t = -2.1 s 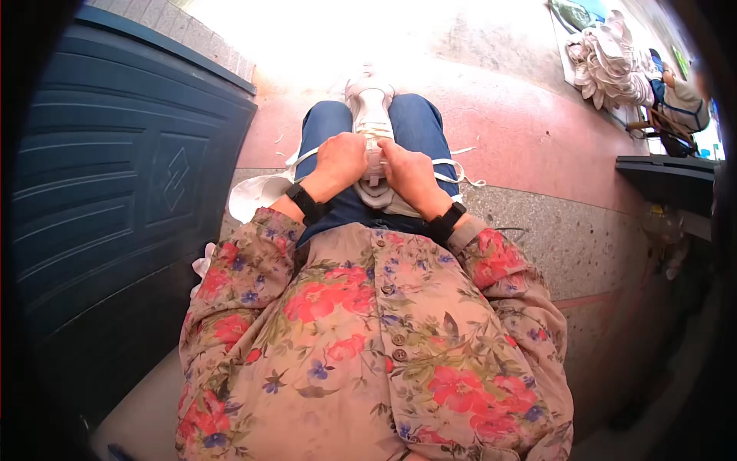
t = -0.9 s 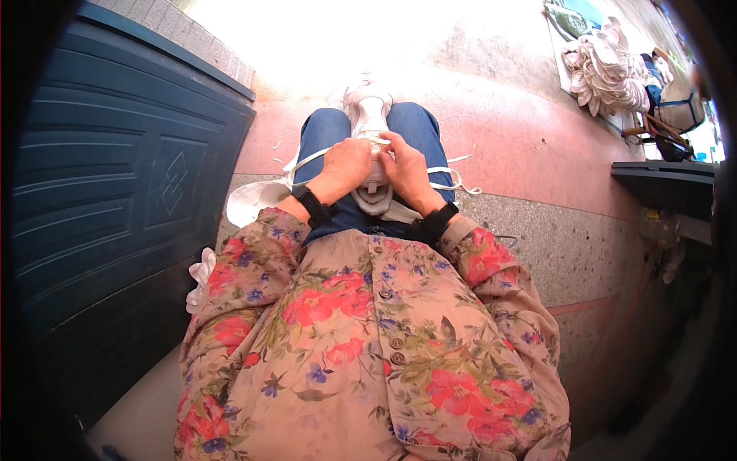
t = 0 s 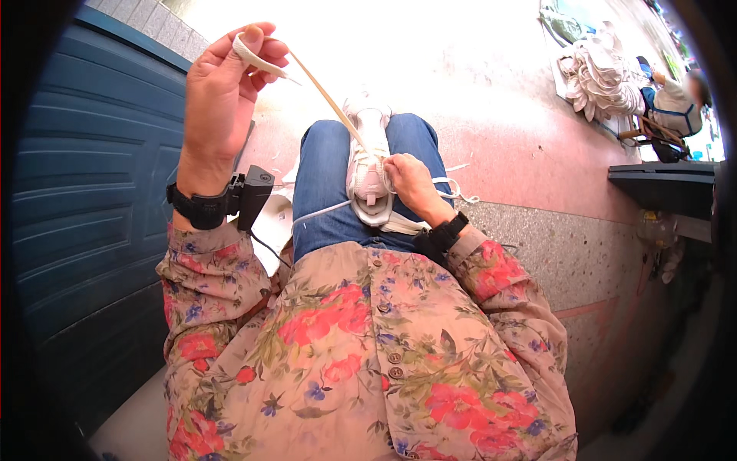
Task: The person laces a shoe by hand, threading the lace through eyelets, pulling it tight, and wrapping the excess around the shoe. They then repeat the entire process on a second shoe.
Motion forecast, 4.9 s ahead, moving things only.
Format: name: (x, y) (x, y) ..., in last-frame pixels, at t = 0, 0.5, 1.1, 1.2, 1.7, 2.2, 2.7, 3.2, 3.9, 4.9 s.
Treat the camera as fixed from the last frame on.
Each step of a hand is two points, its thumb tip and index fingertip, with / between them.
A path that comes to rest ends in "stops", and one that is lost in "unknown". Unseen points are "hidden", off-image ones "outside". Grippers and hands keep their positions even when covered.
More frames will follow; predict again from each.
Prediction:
flat white shoelace: (359, 138) (360, 134) (367, 148) (368, 153) (370, 151) (367, 161) (368, 163) (369, 161) (370, 156) (395, 166)
left hand: (247, 37)/(273, 30) (222, 32)/(246, 26) (328, 136)/(331, 127) (345, 156)/(351, 144) (357, 163)/(363, 145) (151, 177)/(157, 174) (251, 152)/(253, 146) (341, 171)/(341, 170) (349, 168)/(347, 170) (404, 152)/(410, 131)
right hand: (387, 165)/(386, 164) (385, 160)/(388, 164) (382, 162)/(381, 168) (385, 164)/(381, 162) (373, 168)/(376, 164) (522, 121)/(511, 129) (526, 165)/(517, 159) (398, 174)/(400, 175) (395, 174)/(396, 174) (400, 177)/(401, 167)

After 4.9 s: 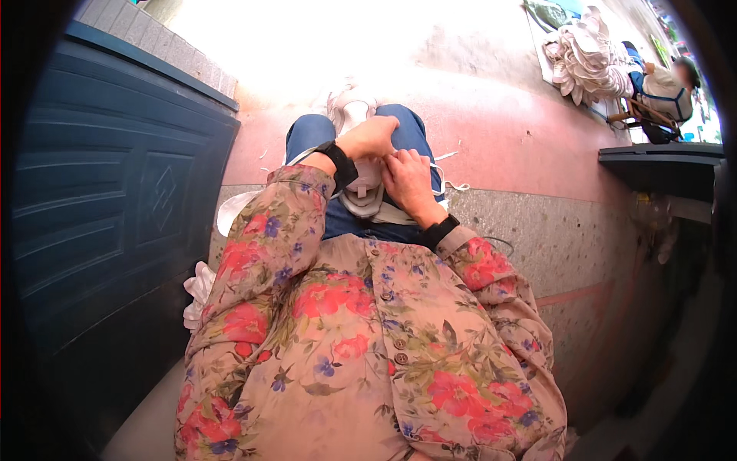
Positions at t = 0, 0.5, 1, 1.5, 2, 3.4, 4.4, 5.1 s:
white sneaker upper: (362, 171) (358, 166) (359, 162) (354, 162) (355, 155) (353, 166) (359, 159) (360, 158)
flat white shoelace: (382, 157) (359, 145) (378, 156) (354, 154) (355, 155) (344, 158) (359, 152) (357, 152)
left hand: (390, 143)/(395, 122) (376, 114)/(367, 97) (355, 127)/(357, 115) (336, 152)/(339, 143) (330, 157)/(326, 158) (276, 112)/(293, 116) (329, 169)/(329, 174) (345, 166)/(339, 168)
right hand: (387, 168)/(387, 157) (375, 164)/(374, 159) (590, 115)/(581, 105) (373, 172)/(377, 182) (351, 167)/(351, 164) (490, 47)/(467, 42) (391, 166)/(391, 165) (383, 168)/(383, 164)

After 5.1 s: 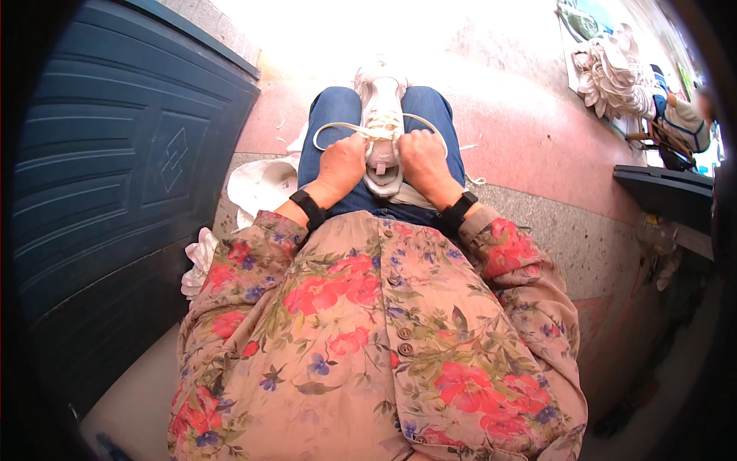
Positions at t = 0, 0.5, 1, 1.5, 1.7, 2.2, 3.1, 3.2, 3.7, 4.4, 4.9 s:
white sneaker upper: (260, 188) (260, 188) (260, 188) (260, 188) (260, 196) (249, 173) (342, 61) (339, 61) (387, 130) (386, 133) (384, 119)
white sneaker upper: hidden hidden hidden hidden hidden hidden (261, 109) (261, 109) (215, 138) (282, 193) (282, 193)
flat white shoelace: (381, 130) (383, 129) (381, 126) (393, 120) (393, 120) (393, 120) (393, 120) (393, 120) hidden hidden hidden
thin grey cord: (328, 179) (328, 179) (328, 179) (328, 179) (328, 179) (328, 179) (323, 172) (322, 171) (319, 166) hidden hidden
left hand: (366, 145)/(360, 146) (357, 146)/(354, 142) (370, 145)/(370, 142) (292, 153)/(283, 156) (260, 237)/(252, 242) (200, 200)/(202, 196) (287, 129)/(286, 113) (306, 137)/(306, 127) (302, 181)/(301, 157) (359, 180)/(362, 166) (366, 181)/(376, 168)
right hand: (404, 151)/(405, 147) (411, 148)/(412, 143) (402, 145)/(400, 141) (470, 103)/(474, 90) (496, 148)/(497, 140) (483, 158)/(480, 153) (346, 85)/(345, 87) (349, 86)/(346, 89) (420, 108)/(399, 106) (412, 167)/(391, 183) (412, 158)/(391, 161)

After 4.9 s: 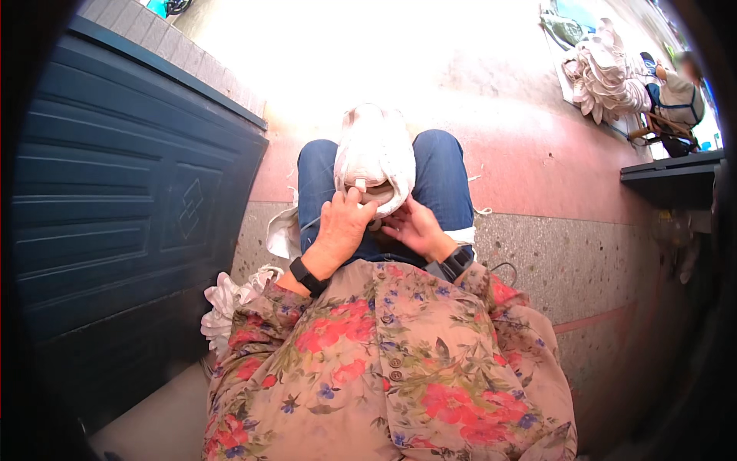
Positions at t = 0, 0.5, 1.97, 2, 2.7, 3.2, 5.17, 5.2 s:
white sneaker upper: (374, 159) (376, 162) (378, 170) stops
flat white shoelace: hidden hidden hidden hidden (419, 234) (404, 170) (375, 144) (376, 144)
left hand: (366, 217)/(374, 204) (381, 216)/(383, 212) (372, 226)/(373, 221) (367, 222)/(368, 218) (408, 228)/(411, 220) (345, 177)/(352, 186) (376, 150)/(370, 141) (376, 148)/(371, 140)
right hand: (409, 192)/(391, 197) (404, 189)/(409, 170) (428, 219)/(419, 211) (433, 217)/(426, 207) (429, 229)/(431, 226) (474, 162)/(476, 162) (385, 150)/(380, 141) (385, 148)/(381, 140)

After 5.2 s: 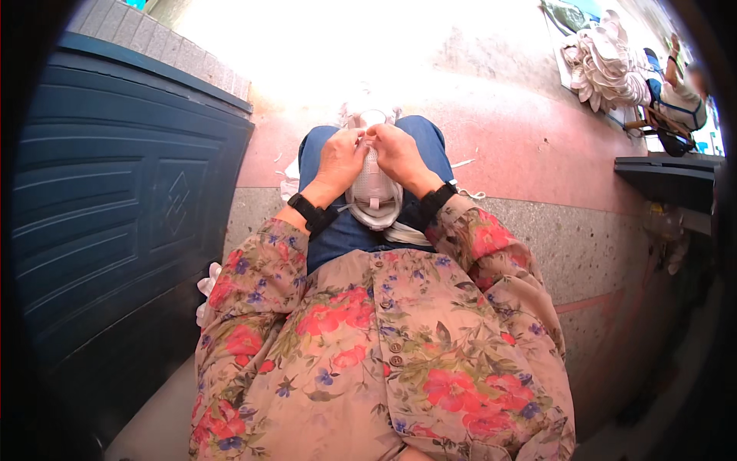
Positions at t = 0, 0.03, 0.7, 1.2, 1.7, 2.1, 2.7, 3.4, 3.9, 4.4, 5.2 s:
flat white shoelace: (367, 138) (368, 139) (371, 134) (373, 140) (370, 156) (370, 142) (383, 137) (386, 137) (387, 139) (397, 145) (382, 145)
left hand: (368, 145)/(362, 135) (368, 144)/(362, 134) (360, 139)/(358, 134) (229, 126)/(233, 127) (86, 241)/(86, 235) (296, 147)/(296, 139) (383, 142)/(384, 147) (385, 147)/(377, 145) (383, 153)/(378, 152) (378, 148)/(380, 144) (351, 147)/(349, 148)
right hand: (378, 145)/(372, 136) (378, 144)/(374, 134) (378, 139)/(377, 128) (425, 163)/(429, 151) (647, 209)/(649, 199) (434, 162)/(431, 159) (396, 148)/(396, 147) (394, 152)/(397, 149) (396, 152)/(396, 153) (497, 197)/(489, 204) (451, 160)/(450, 160)

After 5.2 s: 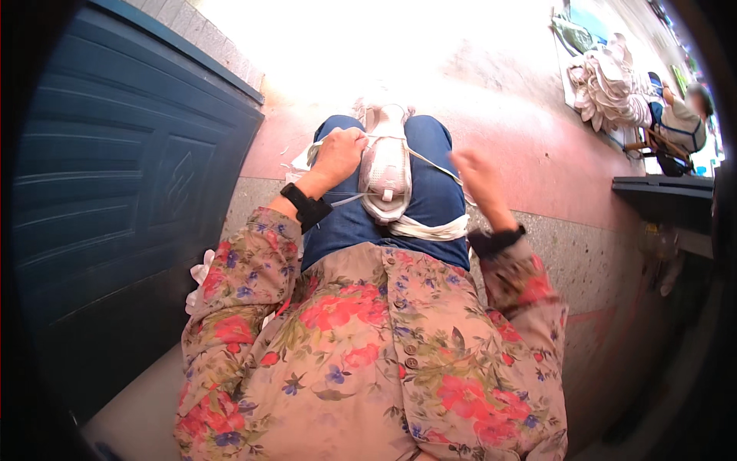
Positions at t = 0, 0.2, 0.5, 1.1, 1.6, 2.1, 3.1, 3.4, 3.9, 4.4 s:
flat white shoelace: (396, 141) (380, 132) (382, 128) (382, 136) (377, 128) (411, 155) (412, 174) (411, 174) (443, 123) (470, 125)
left hand: (366, 139)/(363, 141) (375, 132)/(369, 135) (377, 130)/(372, 134) (382, 147)/(372, 137) (378, 153)/(375, 138) (457, 213)/(458, 212) (382, 135)/(379, 129) (354, 141)/(354, 139) (357, 117)/(355, 117) (381, 124)/(376, 133)
right hand: (460, 160)/(459, 160) (387, 137)/(393, 132) (389, 128)/(396, 128) (388, 141)/(393, 151) (383, 146)/(388, 145) (458, 156)/(448, 163) (449, 170)/(436, 174) (451, 169)/(437, 176) unknown

